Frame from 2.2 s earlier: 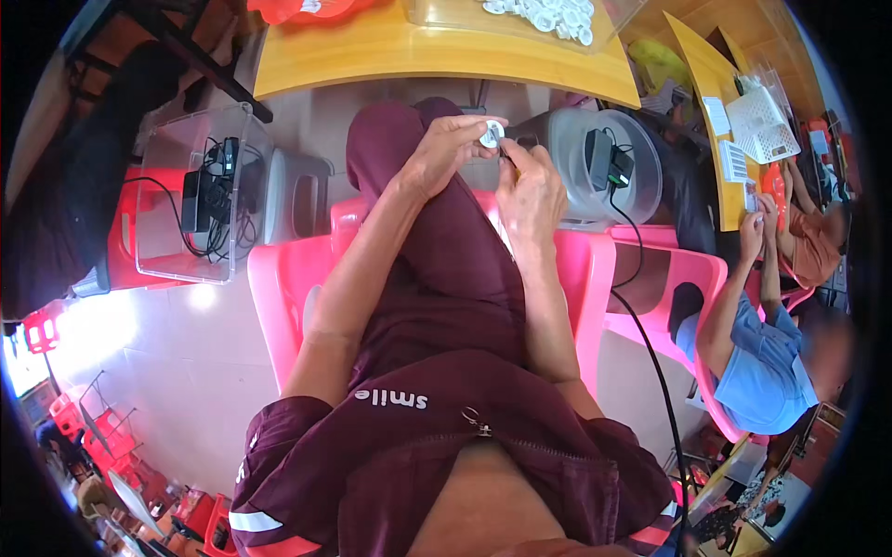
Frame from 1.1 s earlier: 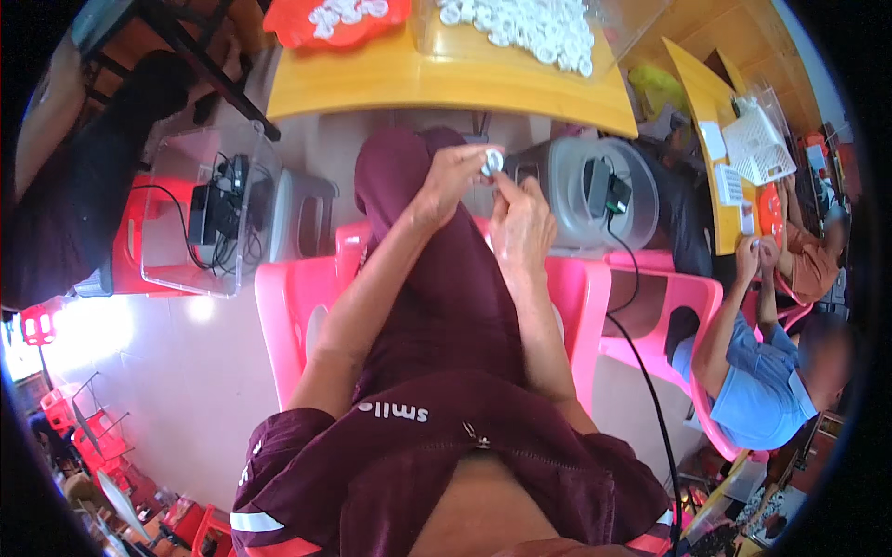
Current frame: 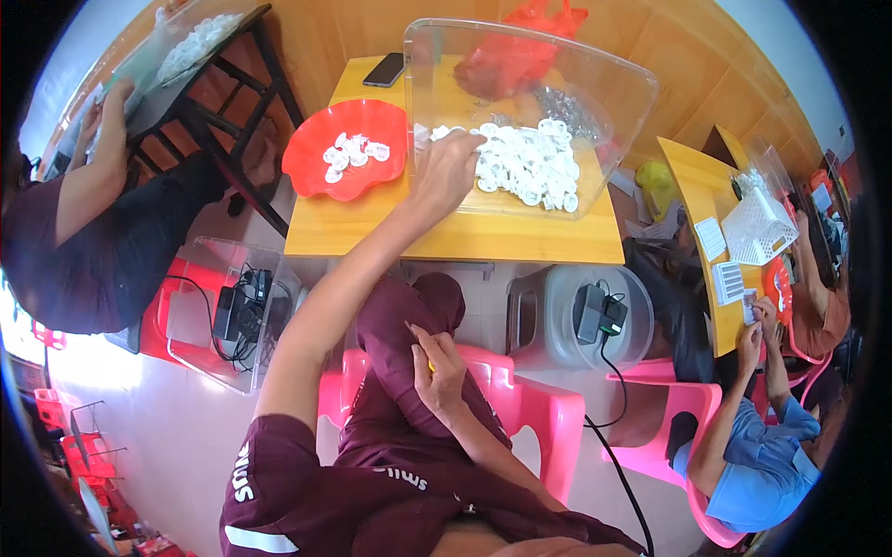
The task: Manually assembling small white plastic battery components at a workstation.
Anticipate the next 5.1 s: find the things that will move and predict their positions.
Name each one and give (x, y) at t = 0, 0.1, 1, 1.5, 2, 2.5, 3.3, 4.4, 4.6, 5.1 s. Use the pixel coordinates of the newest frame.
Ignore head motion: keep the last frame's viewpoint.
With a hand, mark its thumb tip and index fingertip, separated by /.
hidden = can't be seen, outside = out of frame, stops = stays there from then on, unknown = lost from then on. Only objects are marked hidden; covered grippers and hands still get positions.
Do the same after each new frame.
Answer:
yellow-handled screwdriver: (425, 355) (425, 355) (507, 339) (532, 356) (495, 366) (492, 358) (491, 378) (522, 393) (521, 392) (498, 402)
white round plastic component: hidden hidden (490, 179) (521, 312) (462, 337) (459, 334) (460, 352) (467, 367) (462, 375) (441, 366)
left hand: (471, 151)/(479, 140) (467, 137)/(476, 126) (480, 178)/(477, 167) (470, 270)/(475, 244) (181, 377)/(412, 275) (339, 487)/(528, 394) (64, 423)/(47, 357) (263, 435)/(298, 377) (430, 366)/(465, 337) (415, 365)/(439, 332)
right hand: (418, 345)/(417, 326) (417, 345)/(416, 327) (499, 309)/(495, 292) (524, 316)/(525, 284) (471, 340)/(465, 314) (466, 336)/(459, 310) (465, 354)/(459, 333) (478, 369)/(474, 346) (474, 374)/(470, 359) (462, 388)/(486, 341)

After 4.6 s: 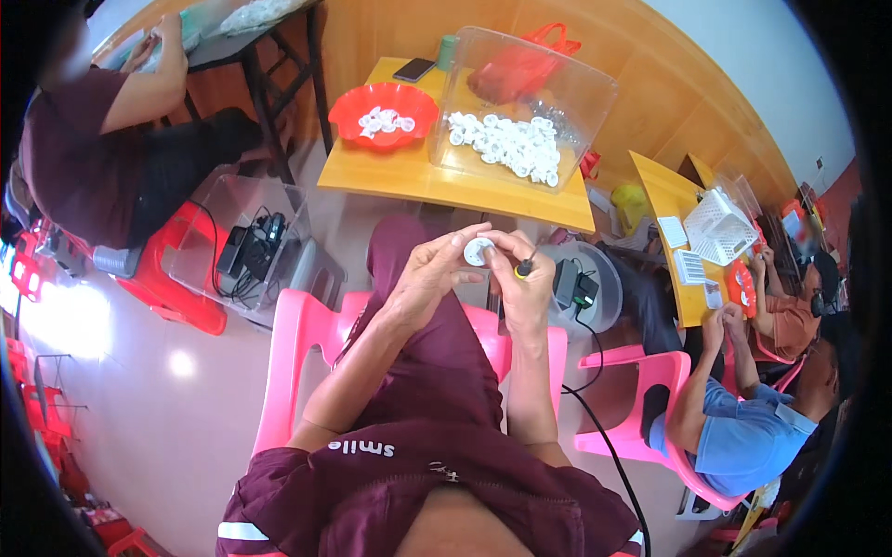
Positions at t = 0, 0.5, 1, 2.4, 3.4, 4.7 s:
yellow-handled screwdriver: (524, 267) (507, 269) (498, 285) (494, 285) (471, 262) (491, 264)
white round plastic component: (478, 252) (460, 248) (469, 240) (462, 241) (461, 236) (474, 228)
left hand: (457, 234)/(481, 227) (442, 240)/(460, 223) (448, 236)/(464, 217) (448, 242)/(458, 220) (446, 234)/(458, 221) (460, 230)/(471, 214)
right hand: (488, 250)/(486, 236) (480, 254)/(501, 214) (484, 264)/(484, 236) (471, 266)/(472, 241) (483, 276)/(477, 251) (482, 257)/(484, 229)

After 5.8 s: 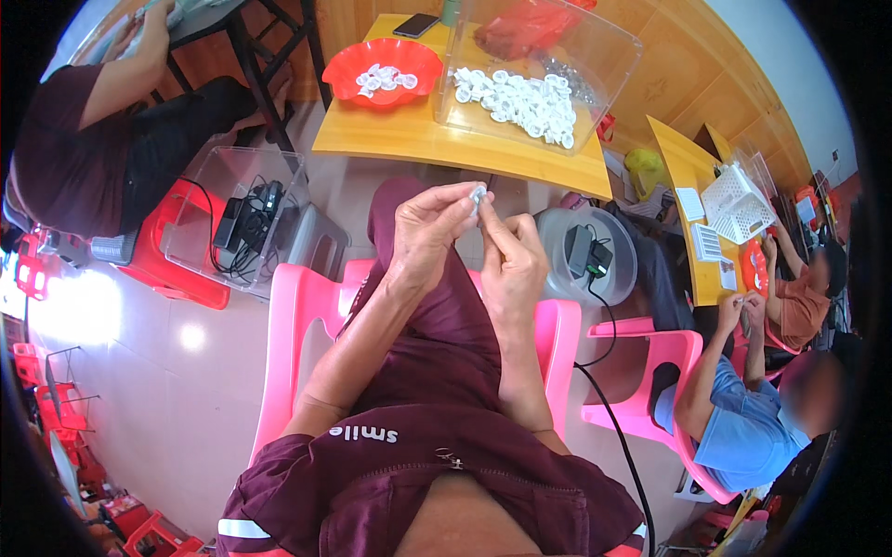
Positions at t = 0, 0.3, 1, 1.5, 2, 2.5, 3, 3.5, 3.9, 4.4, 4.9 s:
yellow-handled screwdriver: (493, 240) (512, 251) (511, 254) (499, 241) (503, 245) (495, 242) (494, 241) (489, 241) (482, 242) (480, 242) (474, 242)
left hand: (466, 200)/(476, 184) (467, 192)/(483, 180) (470, 195)/(484, 182) (468, 196)/(481, 182) (470, 198)/(483, 187) (466, 194)/(480, 186) (463, 195)/(478, 186) (462, 198)/(475, 187) (458, 201)/(469, 188) (453, 202)/(464, 189) (451, 204)/(459, 192)
right hand: (489, 229)/(488, 199) (501, 231)/(499, 200) (498, 231)/(498, 203) (493, 233)/(491, 203) (498, 235)/(495, 207) (494, 235)/(490, 208) (491, 236)/(487, 208) (486, 239)/(482, 207) (481, 238)/(477, 213) (481, 240)/(476, 212) (476, 238)/(469, 213)

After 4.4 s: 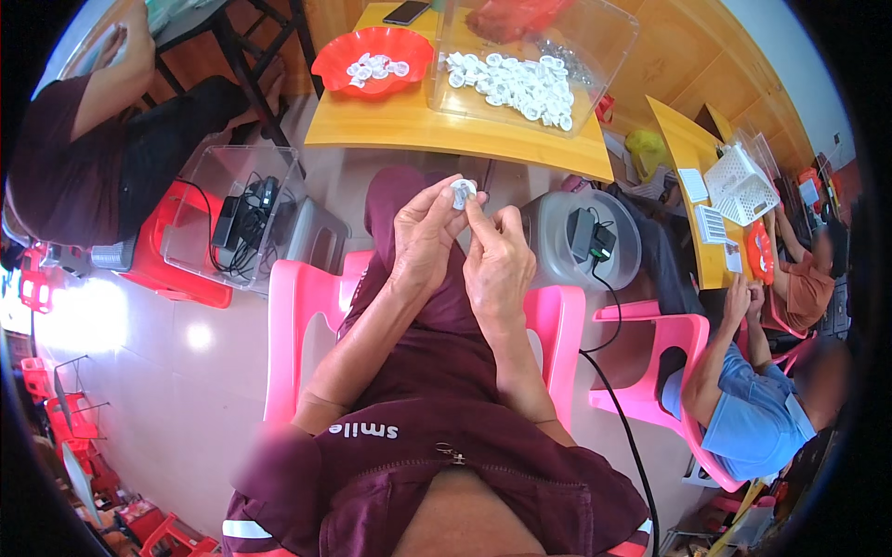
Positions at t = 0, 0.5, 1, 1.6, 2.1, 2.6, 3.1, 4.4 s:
yellow-handled screwdriver: (478, 230) (472, 230) (485, 232) (481, 232) (482, 233) (492, 233) (506, 237) (479, 226)
left hand: (449, 190)/(459, 177) (447, 192)/(455, 180) (452, 191)/(463, 180) (451, 190)/(461, 179) (461, 196)/(469, 185) (449, 192)/(465, 189) (454, 199)/(473, 185) (362, 58)/(350, 44)
right hand: (479, 228)/(472, 199) (474, 227)/(466, 201) (487, 230)/(480, 203) (479, 225)/(473, 200) (482, 225)/(476, 203) (493, 230)/(486, 208) (495, 223)/(496, 203) (470, 224)/(469, 208)

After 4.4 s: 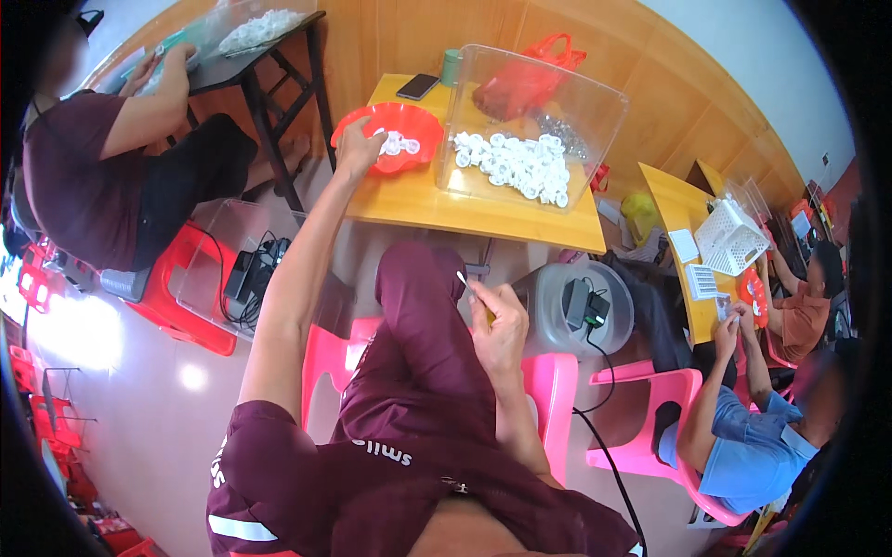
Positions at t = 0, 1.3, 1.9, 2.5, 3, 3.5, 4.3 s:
yellow-handled screwdriver: (479, 299) (440, 315) (434, 318) (432, 318) (450, 307) (448, 317) (464, 315)
left hand: (376, 134)/(365, 119) (397, 246)/(394, 230) (394, 226)/(394, 218) (396, 218)/(391, 209) (396, 219)/(393, 214) (390, 223)/(388, 210) (493, 181)/(501, 172)
right hand: (471, 297)/(470, 283) (428, 318)/(429, 295) (425, 319)/(428, 294) (421, 319)/(423, 297) (439, 308)/(440, 287) (430, 310)/(433, 285) (453, 310)/(457, 302)

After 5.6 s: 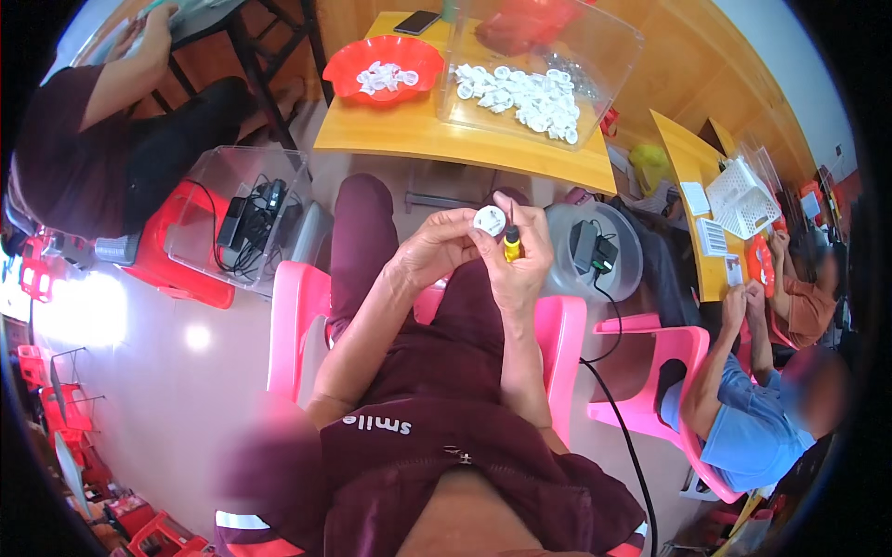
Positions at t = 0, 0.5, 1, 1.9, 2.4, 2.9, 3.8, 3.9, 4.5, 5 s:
yellow-handled screwdriver: (511, 237) (512, 253) (494, 251) (499, 264) (505, 263) (485, 242) (483, 244) (480, 245) stops
white round plastic component: (489, 220) (488, 230) (468, 225) (458, 212) (463, 212) (464, 212) (462, 214) (461, 212) stops
left hand: (472, 216)/(487, 218) (463, 224)/(486, 217) (449, 218)/(472, 206) (438, 192)/(468, 188) (445, 198)/(474, 190) (446, 206)/(471, 190) (448, 207)/(470, 196) (447, 206)/(469, 194) (449, 206)/(469, 190) (440, 203)/(462, 188)
right hand: (473, 231)/(500, 196) (465, 242)/(495, 212) (454, 247)/(480, 210) (483, 247)/(475, 218) (488, 247)/(479, 219) (488, 247)/(478, 221) (484, 248)/(473, 225) (482, 248)/(468, 225) stops

